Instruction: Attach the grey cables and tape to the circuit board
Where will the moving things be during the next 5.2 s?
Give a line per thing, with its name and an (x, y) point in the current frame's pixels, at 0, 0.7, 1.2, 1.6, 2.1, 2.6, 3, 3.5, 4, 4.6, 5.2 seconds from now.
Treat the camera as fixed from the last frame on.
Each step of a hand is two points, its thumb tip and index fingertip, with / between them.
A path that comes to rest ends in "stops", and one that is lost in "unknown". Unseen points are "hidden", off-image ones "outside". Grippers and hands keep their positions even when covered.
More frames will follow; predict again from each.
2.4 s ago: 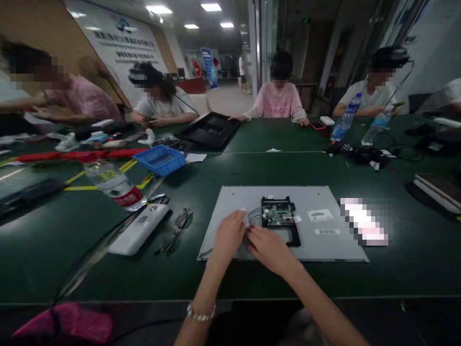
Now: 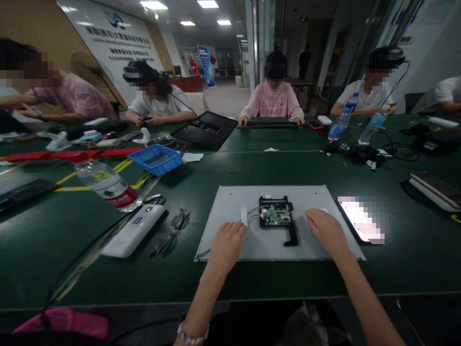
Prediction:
long white tape strip: (243, 216) hidden hidden (237, 207) stops
small white tape piece: (267, 196) (267, 196) (270, 197) (271, 194) (273, 191) (273, 191) (273, 191) (281, 193) (289, 195) stops
left hand: (241, 234)/(246, 232) (244, 217)/(249, 210) (270, 198)/(270, 201) (272, 190)/(272, 192) (269, 199)/(268, 187) (264, 229)/(264, 193) stops
right hand: (310, 220)/(303, 215) (317, 223)/(308, 216) (316, 223)/(307, 218) (316, 223)/(307, 218) (315, 223)/(306, 217) (312, 223)/(304, 218) (289, 198)/(284, 193) (273, 191)/(273, 193) (291, 195)/(291, 197) stops

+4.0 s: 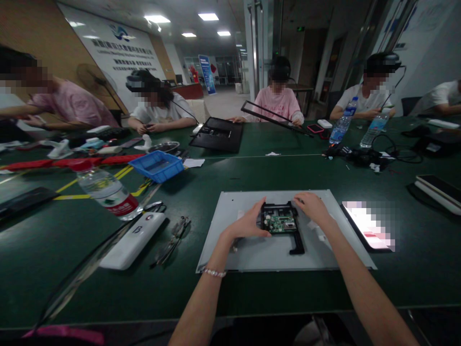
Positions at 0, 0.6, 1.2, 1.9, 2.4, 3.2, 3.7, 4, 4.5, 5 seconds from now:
small white tape piece: (293, 200) (296, 200) (295, 197) (284, 201) stops
small white tape piece: (311, 226) (311, 226) (311, 226) hidden hidden (310, 224) (299, 222) stops
left hand: (268, 237)/(265, 198) (268, 238)/(266, 198) (268, 236)/(267, 198) (268, 236)/(266, 198) (268, 237)/(266, 198) (268, 237)/(266, 198) (268, 237)/(267, 198) (268, 237)/(266, 198) (268, 236)/(266, 197) (257, 205)/(258, 189)
right hand: (296, 200)/(295, 202) (299, 201)/(295, 201) (298, 198)/(296, 199) (288, 205)/(284, 206) (289, 202)/(284, 202) (315, 228)/(308, 225) (304, 226)/(300, 226) (304, 229)/(297, 224) (305, 232)/(295, 224) (310, 229)/(301, 223)

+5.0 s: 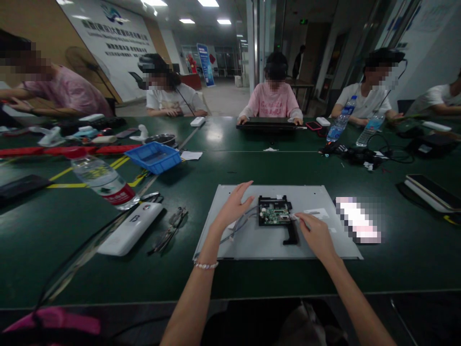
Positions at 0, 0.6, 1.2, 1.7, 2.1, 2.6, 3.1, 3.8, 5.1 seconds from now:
long white tape strip: (236, 211) (235, 216) (246, 220) (244, 220) (245, 221) (244, 220) (246, 221) (245, 218) (234, 208)
small white tape piece: (293, 216) (294, 217) (294, 218) (294, 219) (294, 219) (294, 219) (294, 219) (294, 219) (304, 216)
grey cables: (242, 221) (242, 221) (242, 221) (249, 216) (239, 227) (241, 227) (242, 228) (251, 215) (237, 223)
left hand: (252, 198)/(254, 182) (236, 206)/(240, 205) (241, 206)/(243, 207) (239, 219)/(241, 209) (238, 231)/(241, 221) (239, 233)/(243, 222) (241, 232)/(244, 221) (244, 223)/(247, 212) (230, 222)/(232, 227)
right hand: (303, 222)/(294, 216) (304, 223)/(296, 217) (289, 225)/(278, 216) (251, 245)/(243, 238) (256, 245)/(245, 238) (259, 245)/(247, 237) (260, 243)/(248, 238) (250, 247)/(243, 234) (310, 223)/(302, 216)

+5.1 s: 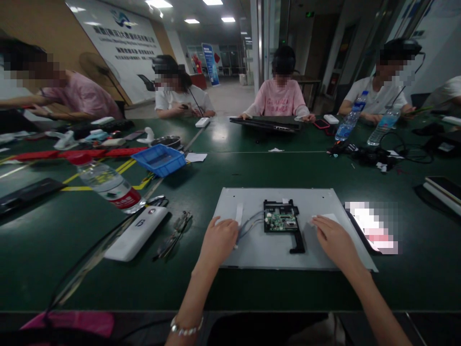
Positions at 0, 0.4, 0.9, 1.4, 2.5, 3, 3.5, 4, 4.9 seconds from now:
small white tape piece: (285, 201) (285, 201) (287, 199) (286, 196) (281, 196) (280, 195) (292, 193) (292, 195) (271, 199)
left hand: (235, 229)/(237, 234) (276, 209)/(283, 203) (284, 201)/(287, 201) (285, 197)/(285, 200) (271, 235)/(270, 197) stops
right hand: (319, 231)/(310, 222) (291, 230)/(284, 225) (292, 231)/(282, 224) (293, 231)/(283, 223) (285, 199)/(282, 195) (284, 195)/(283, 197) (296, 195)/(295, 198) (294, 196)/(293, 198) (275, 201)/(273, 204)

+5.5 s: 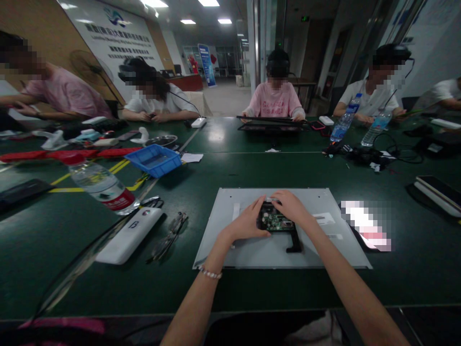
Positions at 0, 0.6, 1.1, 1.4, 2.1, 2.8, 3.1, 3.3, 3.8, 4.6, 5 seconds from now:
long white tape strip: (236, 212) (236, 212) (236, 212) (236, 212) (236, 212) (236, 212) (236, 218) (235, 216) (245, 231) stops
small white tape piece: hidden (306, 221) (298, 221) (295, 223) (295, 223) (297, 224) stops
grey cables: hidden hidden hidden hidden hidden (242, 229) (242, 229) (242, 229) (242, 229) (253, 222) (254, 222)
left hand: (268, 237)/(266, 195) (269, 235)/(265, 194) (268, 235)/(266, 195) (268, 236)/(266, 195) (268, 235)/(265, 195) (236, 205)/(239, 194) (234, 207)/(238, 205) (232, 202)/(235, 202) (242, 217)/(244, 215) (243, 234)/(247, 220) (243, 237)/(247, 220)
right hand: (274, 201)/(270, 198) (310, 228)/(304, 224) (301, 223)/(298, 224) (299, 227)/(294, 226) (300, 229)/(294, 225) (304, 230)/(299, 222) (303, 230)/(297, 223) (304, 230)/(297, 222) (257, 257)/(249, 238) (250, 273)/(245, 250) (253, 271)/(245, 249)

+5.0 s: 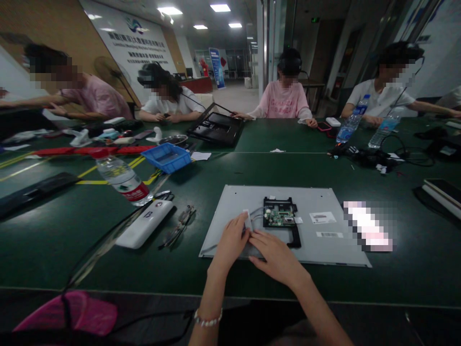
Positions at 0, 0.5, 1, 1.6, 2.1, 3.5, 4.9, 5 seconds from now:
long white tape strip: (248, 221) (249, 222) (247, 219) (246, 215) (237, 210) stops
small white tape piece: (299, 220) (299, 220) (296, 220) (301, 215) (312, 218) hidden (310, 213) (312, 215)
left hand: (245, 229)/(250, 214) (247, 229)/(250, 219) (252, 238)/(253, 228) (242, 227)/(250, 221) (240, 225)/(243, 219) (271, 228)/(267, 194) (267, 228)/(266, 194) (268, 229)/(266, 194)
right hand: (253, 259)/(247, 240) (279, 237)/(270, 227) (300, 227)/(295, 219) (310, 222)/(303, 217) (320, 225)/(312, 217) (281, 194)/(278, 194) (308, 216)/(306, 211) (310, 217)/(310, 213)

